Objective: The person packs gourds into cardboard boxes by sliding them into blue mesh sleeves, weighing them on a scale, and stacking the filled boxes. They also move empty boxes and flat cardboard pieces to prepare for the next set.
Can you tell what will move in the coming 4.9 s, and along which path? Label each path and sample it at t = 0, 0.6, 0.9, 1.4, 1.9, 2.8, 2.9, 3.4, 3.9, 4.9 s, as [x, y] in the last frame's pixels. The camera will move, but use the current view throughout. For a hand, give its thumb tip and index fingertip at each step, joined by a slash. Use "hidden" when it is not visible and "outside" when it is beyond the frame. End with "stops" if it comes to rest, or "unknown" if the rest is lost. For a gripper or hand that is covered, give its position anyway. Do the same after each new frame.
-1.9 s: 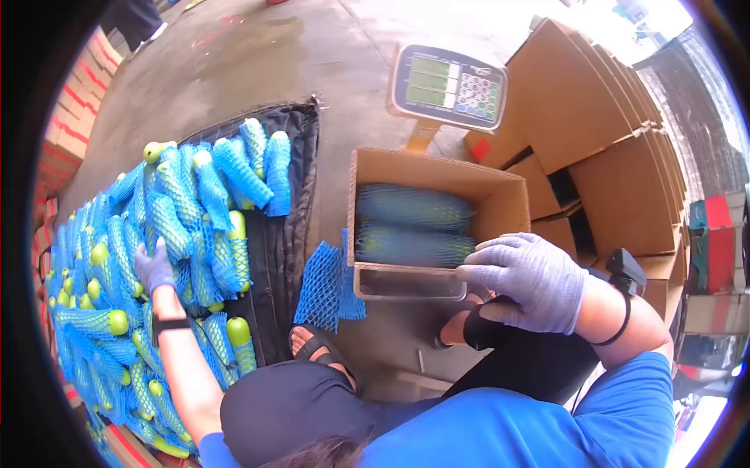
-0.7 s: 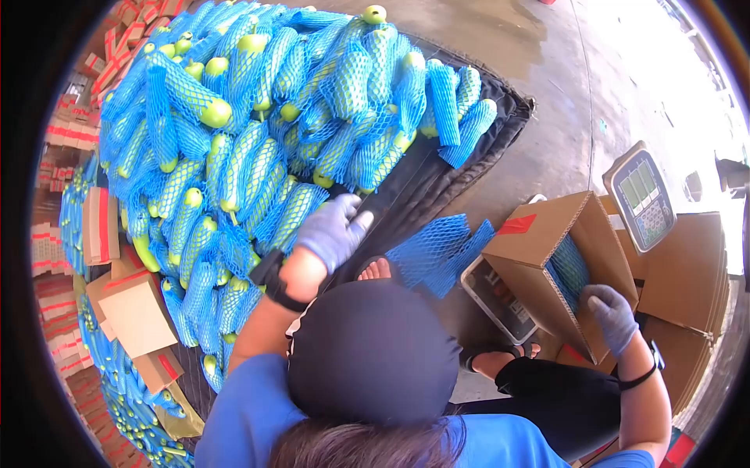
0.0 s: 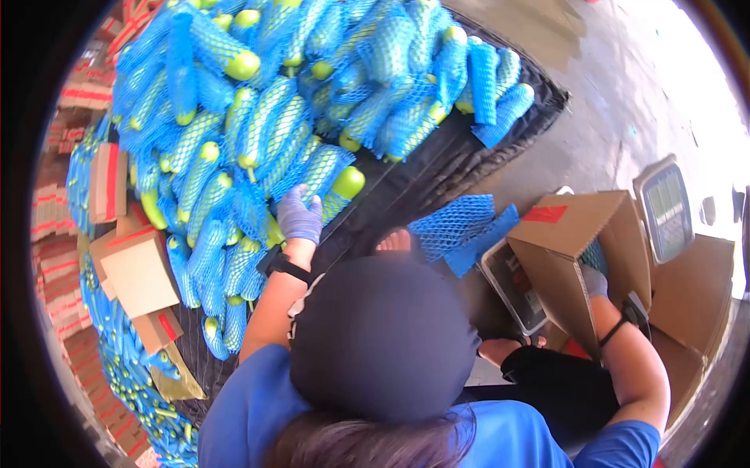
gourd in blue mesh sleeve: [593, 255] [622, 273] [682, 320] [584, 262] [605, 271] [650, 292] [662, 316] [620, 326] [454, 190] hidden
large netted gourd with exposed stem end: hidden hidden hidden hidden hidden [207, 207] [207, 207] [207, 207] [207, 206] [305, 158]
left hand: [316, 197]/[302, 186] [324, 191]/[310, 178] [350, 161]/[341, 151] [420, 167]/[415, 150] [381, 169]/[371, 154] [215, 245]/[193, 235] [211, 255]/[189, 241] [216, 259]/[194, 241] [207, 223]/[186, 217] [317, 202]/[340, 165]
right hand: [569, 275]/[577, 269] [628, 321]/[639, 298] [677, 351]/[673, 314] [598, 307]/[606, 284] [579, 256]/[598, 225] [656, 311]/[672, 255] [673, 341]/[685, 273] [630, 350]/[641, 286] [423, 223]/[447, 192] [357, 259]/[384, 170]

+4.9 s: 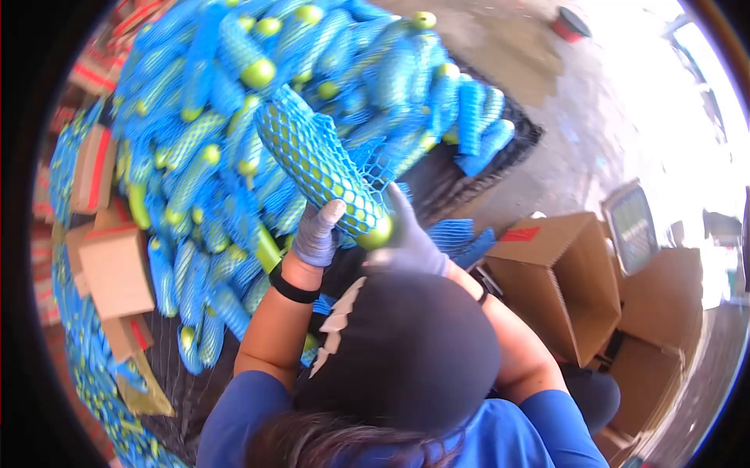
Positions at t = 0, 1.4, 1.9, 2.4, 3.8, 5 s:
large netted gourd with exposed stem end: [322, 166] [573, 272] [573, 272] [573, 272] hidden [567, 257]
left hand: [338, 204]/[353, 177] [475, 238]/[473, 238] [481, 240]/[479, 238] [390, 259]/[394, 258] [242, 313]/[218, 316] [275, 298]/[248, 280]
right hand: [366, 261]/[389, 185] [610, 325]/[613, 325] [603, 326]/[608, 320] [564, 299]/[584, 267] [547, 258]/[538, 255] [566, 288]/[577, 258]

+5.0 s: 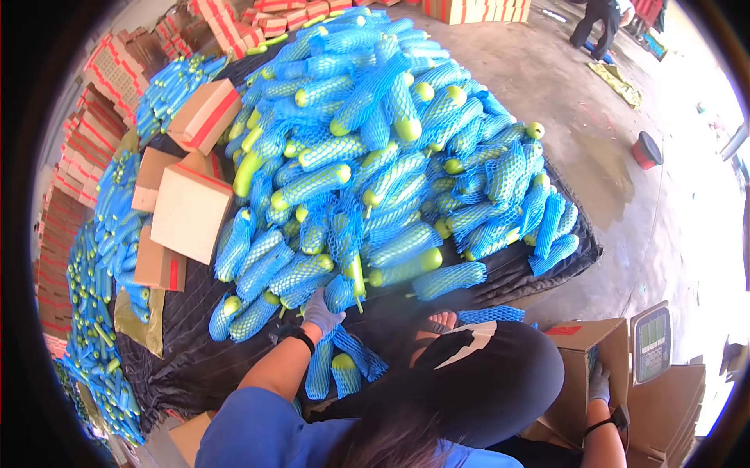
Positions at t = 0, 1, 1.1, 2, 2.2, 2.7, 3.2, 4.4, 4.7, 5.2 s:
large netted gourd with exposed stem end: [592, 360] [621, 379] [630, 389] [630, 384] [636, 391] [652, 369] [648, 363] [492, 285] stops
gourd in blue mesh sleeve: [404, 246] [404, 246] [404, 246] [404, 246] [404, 246] [404, 246] [415, 242] [593, 325] [626, 385] [607, 373]
left hand: [343, 313]/[326, 288] [347, 302]/[330, 276] [346, 303]/[329, 276] [426, 279]/[422, 252] [418, 253]/[406, 232] [406, 251]/[397, 227] [403, 262]/[397, 229] [473, 283]/[477, 257] [404, 278]/[403, 252] [402, 272]/[396, 246]
right hand: [583, 386]/[599, 363] [622, 419]/[635, 399] [621, 430]/[638, 410] [624, 424]/[637, 404] [625, 432]/[634, 411] [641, 421]/[651, 394] [638, 406]/[647, 384] [584, 335]/[587, 312] [618, 392]/[633, 370] [574, 363]/[598, 348]

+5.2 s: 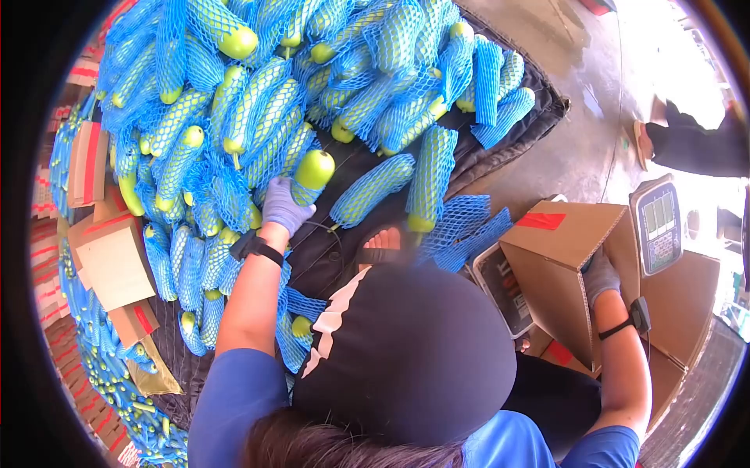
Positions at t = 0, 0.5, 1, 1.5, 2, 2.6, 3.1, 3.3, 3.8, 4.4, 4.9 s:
gourd in blue mesh sleeve: [373, 190] [373, 190] [373, 190] [428, 187] [640, 313] [577, 302] [581, 310] [581, 310] [572, 284] [581, 290] [590, 296]
gourd in blue mesh sleeve: [612, 283] [586, 264] stops
slim half-sleeved green gourd: [309, 181] [332, 183] [339, 179] hidden hidden hidden hidden hidden [317, 226] [314, 195] [320, 185]
left hand: [311, 207]/[292, 180] [323, 201]/[321, 158] [383, 211]/[367, 177] [423, 220]/[399, 175] [629, 305]/[668, 309] [648, 224]/[667, 197] [653, 199]/[666, 166] [654, 199]/[665, 170] [511, 212]/[507, 197] [315, 205]/[300, 199] [320, 207]/[297, 178]
right hand: [566, 266]/[594, 240] [615, 325]/[633, 287] [631, 358]/[648, 333] [637, 359]/[646, 331] [622, 340]/[629, 300] [578, 340]/[587, 307] [594, 321]/[600, 287] [587, 325]/[597, 288] [557, 316]/[572, 286] [562, 312]/[565, 290] [584, 330]/[580, 281]

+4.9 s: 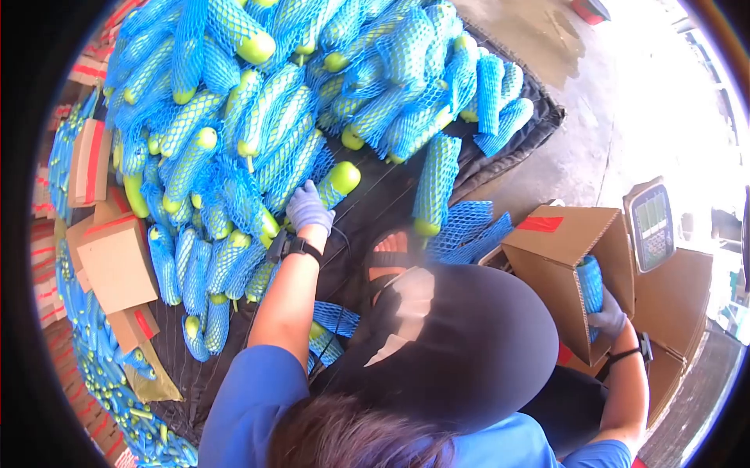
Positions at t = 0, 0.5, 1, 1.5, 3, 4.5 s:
gourd in blue mesh sleeve: [589, 290] [581, 279] [582, 274] hidden [418, 201] [425, 207]
netted green gourd with thin stem: [268, 110] [268, 110] [268, 110] [274, 101] [385, 198] [385, 198]
left hand: [330, 211]/[308, 183] [333, 216]/[317, 194] [268, 138]/[224, 136] [282, 128]/[245, 127] [301, 214]/[261, 197] [254, 335]/[245, 313]
right hand: [586, 321]/[580, 277] [562, 308]/[572, 284] [561, 306]/[572, 277] [561, 307]/[563, 282] [411, 196]/[432, 199] [642, 395]/[633, 344]

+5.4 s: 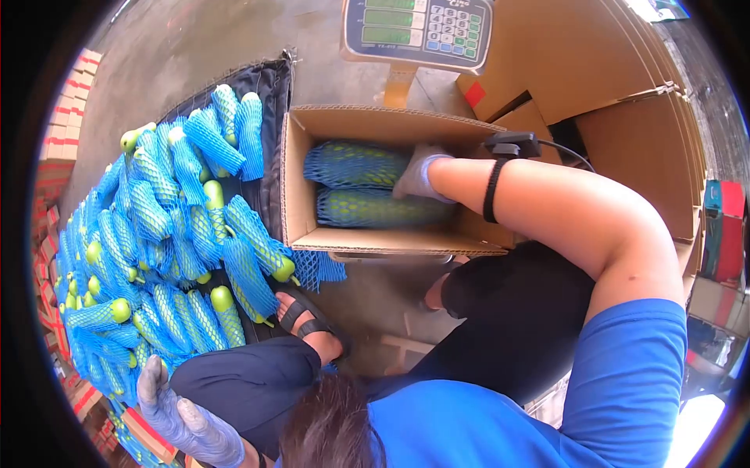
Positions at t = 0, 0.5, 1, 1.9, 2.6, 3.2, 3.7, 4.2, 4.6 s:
gourd in blue mesh sleeve: [360, 166] [357, 165] [364, 166] [364, 166] [364, 166] [402, 149] [279, 232] [211, 301] [221, 276]
gourd in blue mesh sleeve: [384, 208] [384, 208] [374, 205] [421, 196] [204, 300] [215, 298] [231, 306] stops
left hand: [177, 404]/[144, 367] [178, 430]/[153, 399] [189, 436]/[166, 406] outside [211, 338]/[183, 322] [238, 320]/[217, 324] [256, 414]/[248, 415] [287, 440]/[285, 444] [287, 455]/outside
right hand: [397, 197]/[418, 170] [393, 197]/[404, 167] [443, 234]/[450, 206] [433, 208]/[443, 174] [357, 182]/[379, 158] [403, 172]/[407, 138] [332, 291]/[350, 206] [218, 306]/[236, 297] [236, 287]/[244, 270]

